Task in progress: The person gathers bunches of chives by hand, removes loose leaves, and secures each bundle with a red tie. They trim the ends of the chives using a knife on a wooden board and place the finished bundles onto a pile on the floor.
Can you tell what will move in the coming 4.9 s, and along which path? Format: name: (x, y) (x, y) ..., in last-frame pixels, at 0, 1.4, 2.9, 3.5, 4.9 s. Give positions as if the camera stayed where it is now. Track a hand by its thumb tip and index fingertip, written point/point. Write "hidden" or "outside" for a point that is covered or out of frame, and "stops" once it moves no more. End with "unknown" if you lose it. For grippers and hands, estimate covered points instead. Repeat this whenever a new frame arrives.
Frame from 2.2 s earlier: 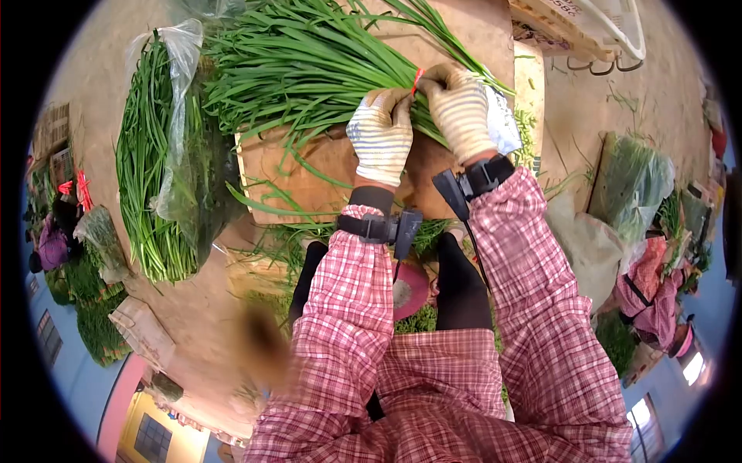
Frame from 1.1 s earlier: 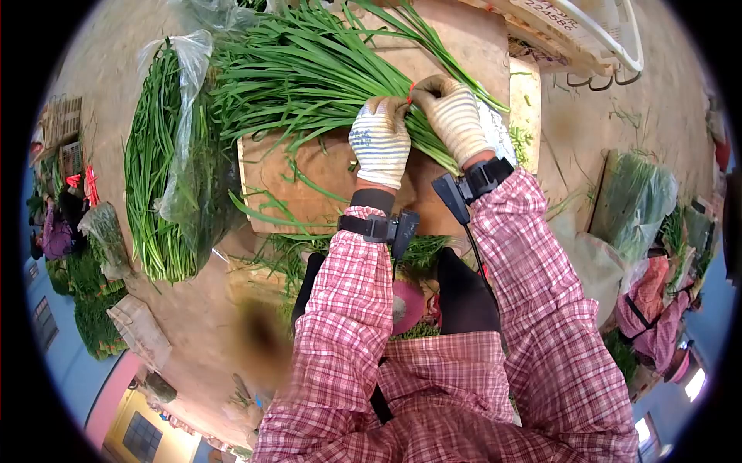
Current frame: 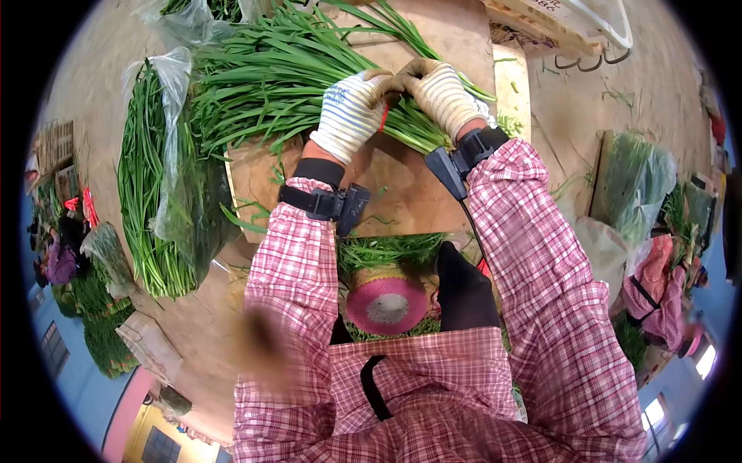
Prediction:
bundle of green chives: (325, 90) (316, 93) (310, 94) (308, 92) (337, 93)
left hand: (387, 88)/(398, 80) (375, 100)/(400, 54) (378, 100)/(378, 79) (374, 110)/(364, 96) (389, 149)/(421, 73)
right hand: (401, 75)/(400, 76) (412, 93)/(411, 90) (397, 101)/(405, 95) (416, 92)/(411, 82) (483, 176)/(490, 144)

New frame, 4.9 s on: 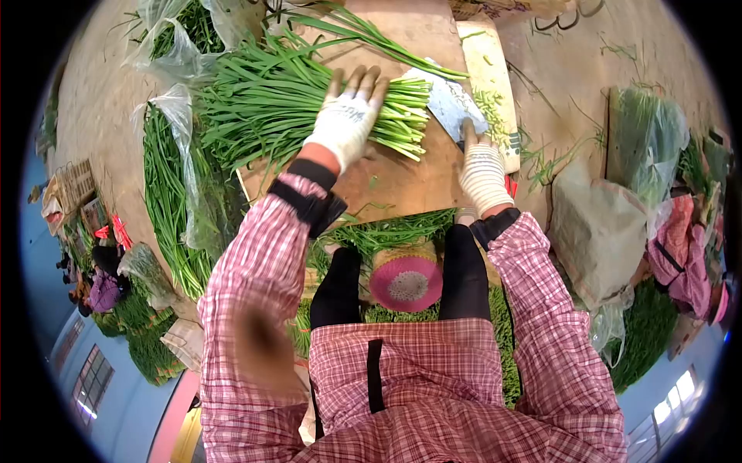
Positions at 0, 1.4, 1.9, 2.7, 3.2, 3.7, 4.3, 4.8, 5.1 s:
bundle of green chives: (311, 106) (305, 133) (306, 128) (304, 135) (290, 132) (286, 141) (269, 168) (327, 227) (335, 252)
red tie: hidden hidden hidden hidden hidden (342, 133) (324, 196) (364, 296) (361, 300)
cleaver with black handle: (454, 109) (412, 132) (396, 110) (413, 143) (448, 120) (440, 123) stops
left hand: (369, 144)/(380, 72) (382, 128)/(384, 97) (389, 142)/(384, 93) (385, 151)/(380, 89) (369, 158)/(355, 90) (321, 179)/(296, 144) (303, 233)/(315, 192) (345, 269)/(345, 242) (328, 283)/(362, 267)
right hand: (469, 153)/(471, 121) (417, 184)/(428, 182) (407, 155)/(411, 154) (413, 194)/(431, 179) (448, 163)/(465, 148) (370, 157)/(356, 92) (336, 214)/(347, 202) (371, 294)/(363, 288) (375, 300)/(364, 298)

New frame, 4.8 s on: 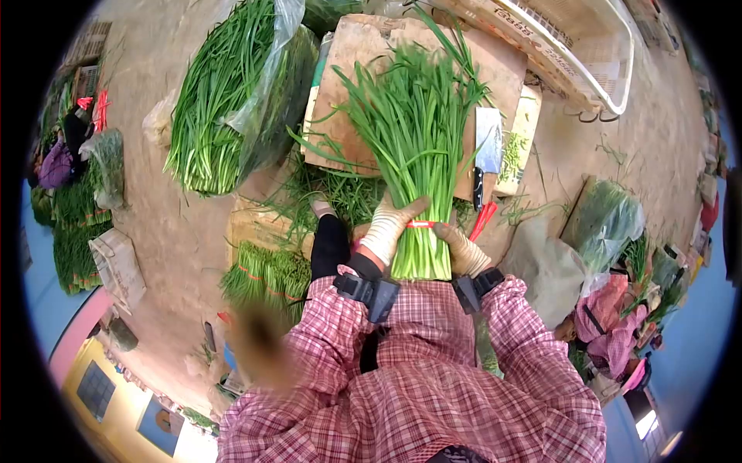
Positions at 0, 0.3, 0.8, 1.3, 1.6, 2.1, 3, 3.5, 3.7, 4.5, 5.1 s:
bundle of green chives: (420, 162) (422, 182) (415, 222) (310, 286) (257, 315) (235, 358) (256, 304) (265, 290) (258, 291) (245, 289) (245, 284)
red tie: (422, 225) (421, 226) (402, 281) (309, 326) (286, 366) (249, 350) (269, 288) (272, 268) (264, 267) (251, 272) (256, 274)
left hand: (425, 196)/(417, 181) (412, 199)/(429, 202) (416, 244)/(413, 213) (309, 299)/(318, 273) (264, 340)/(276, 316) (237, 368)/(237, 355) (255, 301)/(260, 294) (265, 287)/(272, 282) (256, 286)/(266, 281) (262, 279)/(245, 265) (261, 281)/(244, 274)
right hand: (442, 219)/(415, 221) (437, 226)/(416, 228) (442, 205)/(465, 156) (423, 150)/(418, 126) (404, 212)/(402, 201) (364, 229)/(366, 222) (358, 231)/(361, 231) (345, 235)/(350, 232) (345, 234)/(350, 233) (357, 238)/(364, 237) (365, 250)/(368, 250)

